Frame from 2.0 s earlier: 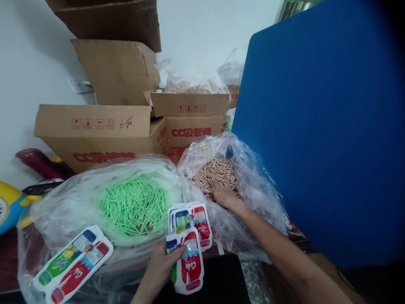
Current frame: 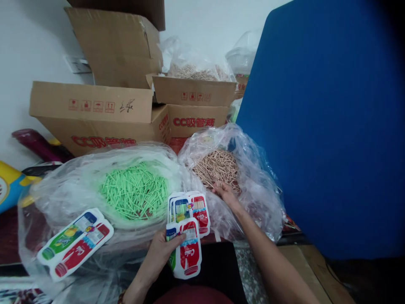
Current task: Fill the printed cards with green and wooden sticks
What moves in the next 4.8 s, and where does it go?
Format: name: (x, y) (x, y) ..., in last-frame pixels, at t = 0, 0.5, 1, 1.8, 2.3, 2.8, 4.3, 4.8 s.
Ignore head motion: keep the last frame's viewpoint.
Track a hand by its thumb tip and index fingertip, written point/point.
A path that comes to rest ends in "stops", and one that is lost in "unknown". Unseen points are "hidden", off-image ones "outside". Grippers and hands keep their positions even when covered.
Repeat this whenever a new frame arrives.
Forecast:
printed cola card: (184, 248) (184, 248) (188, 249) (205, 224) (204, 218) (206, 203) (189, 200) (186, 206)
bunch of wooden sticks: (220, 187) (219, 186) (226, 180) (223, 186) (219, 194) (216, 188) (197, 190) (194, 196)
left hand: (187, 234)/(187, 234) (188, 235)/(188, 234) (191, 235)/(193, 234) (212, 214)/(212, 209) (212, 210)/(210, 207) (211, 198)/(210, 198) (194, 193)/(194, 193) (189, 197)/(188, 198)
right hand: (214, 187)/(215, 190) (215, 188)/(216, 187) (224, 180)/(224, 179) (228, 179)/(225, 177) (217, 189)/(215, 188) (216, 170)/(213, 171) (193, 200)/(193, 191) (192, 204)/(191, 196)

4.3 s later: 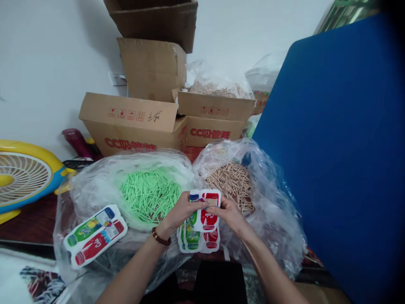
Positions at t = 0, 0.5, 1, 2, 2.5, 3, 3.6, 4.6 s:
printed cola card: (204, 209) (201, 214) (201, 228) (206, 231) stops
printed cola card: (96, 236) (96, 236) (96, 236) (96, 236) (95, 234) (88, 226) (84, 228) (135, 263)
bunch of wooden sticks: (212, 201) (208, 206) (207, 217) hidden hidden hidden hidden hidden
bunch of green sticks: hidden hidden hidden hidden hidden (153, 195) (148, 209) (148, 214)
left hand: (209, 204)/(208, 204) (203, 207)/(202, 208) (189, 225)/(188, 206) (96, 223)/(95, 215) (95, 219)/(95, 217) (83, 213)/(87, 211) (80, 216)/(82, 218) (136, 234)/(129, 247)
right hand: (208, 210)/(207, 201) (206, 214)/(205, 206) (208, 223)/(212, 214) (162, 208)/(163, 210) (157, 206)/(156, 207) (152, 193)/(153, 196) (145, 207)/(147, 207) (141, 222)/(143, 224)

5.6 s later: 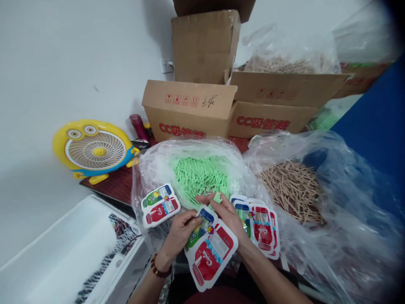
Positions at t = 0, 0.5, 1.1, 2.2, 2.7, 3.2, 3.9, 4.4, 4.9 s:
printed cola card: (210, 247) (210, 233) (221, 228) (230, 228) (235, 233) (248, 248) (256, 246) (259, 244) (250, 241)
bunch of green sticks: (216, 201) (212, 207) (209, 214) (224, 213) (228, 218) hidden hidden hidden hidden
left hand: (201, 219)/(202, 225) (201, 209)/(202, 213) (210, 218)/(211, 209) (232, 223)/(231, 213) (239, 229)/(235, 219) (257, 235)/(250, 226) (268, 233)/(263, 232) (272, 236)/(268, 238) (261, 232)/(256, 233)
right hand: (213, 201)/(211, 198) (210, 212)/(202, 194) (221, 203)/(216, 200) (241, 213)/(241, 213) (247, 216)/(248, 216) (258, 228)/(260, 229) (272, 229)/(273, 232) (287, 217)/(283, 224) unknown

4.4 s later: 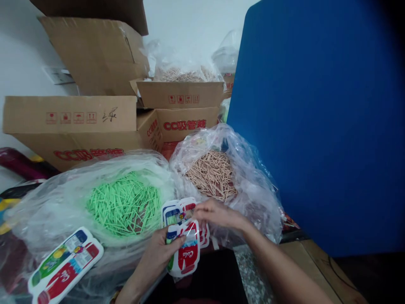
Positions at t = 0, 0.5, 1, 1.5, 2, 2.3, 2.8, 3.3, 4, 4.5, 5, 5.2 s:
printed cola card: (183, 247) (174, 250) (173, 254) (168, 258) (169, 259) (171, 258) (172, 257) (181, 248) (192, 244) (187, 234) (187, 224) (185, 224)
bunch of wooden sticks: hidden hidden hidden (220, 179) (221, 180) (221, 185) (220, 181) (221, 179) (203, 199) (197, 207) (195, 210) (193, 212)
left hand: (186, 236)/(186, 238) (177, 237)/(176, 239) (175, 241)/(175, 243) (171, 242)/(172, 242) (172, 244)/(173, 244) (173, 244)/(173, 244) (174, 241)/(174, 241) (185, 234)/(187, 232) (196, 231)/(197, 223) (193, 222)/(193, 218) (191, 214)/(192, 214) (190, 214)/(190, 213)

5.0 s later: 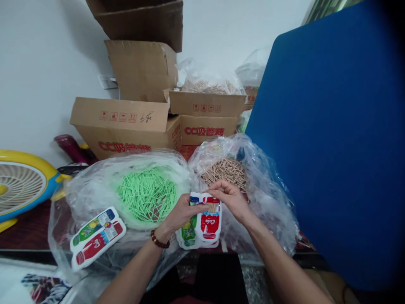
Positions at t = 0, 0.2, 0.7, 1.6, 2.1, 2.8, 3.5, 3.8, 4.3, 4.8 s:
printed cola card: (205, 216) (203, 216) (190, 207) (192, 210) (192, 220) (185, 223) (192, 230) stops
bunch of wooden sticks: (213, 205) (212, 207) (196, 198) (199, 202) (199, 210) (191, 213) (199, 221) stops
single wooden stick: hidden hidden hidden hidden hidden hidden (213, 189) (206, 191) (202, 197) hidden
left hand: (210, 208)/(209, 209) (209, 207)/(208, 208) (193, 200)/(193, 201) (192, 198)/(189, 202) (198, 213)/(198, 212) (189, 212)/(189, 210) (198, 223)/(199, 219) (199, 226)/(199, 221) (200, 224)/(201, 217) (200, 221)/(200, 216)
right hand: (212, 192)/(211, 191) (209, 191)/(209, 194) (224, 165)/(226, 168) (195, 212)/(194, 204) (196, 220)/(194, 214) (226, 196)/(227, 198) (215, 186)/(215, 178) (208, 190)/(209, 183) (205, 194)/(206, 188) (204, 204)/(199, 212)

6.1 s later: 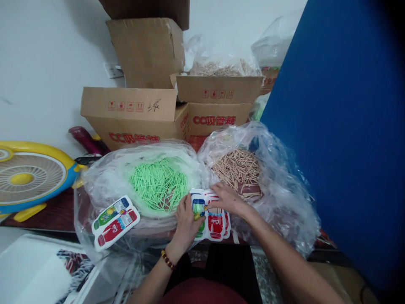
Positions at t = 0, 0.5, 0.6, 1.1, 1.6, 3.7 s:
stack of printed cards: (211, 217) (203, 219) (201, 220) (210, 225) (219, 222) (181, 243)
left hand: (201, 216)/(190, 194) (202, 217)/(186, 194) (203, 220)/(185, 194) (206, 227)/(201, 211) (212, 228)/(204, 210) (181, 235)/(178, 226)
right hand: (208, 208)/(210, 193) (209, 207)/(213, 197) (210, 209)/(214, 203) (218, 229)/(219, 214) (221, 229)/(220, 214) (210, 233)/(206, 223)

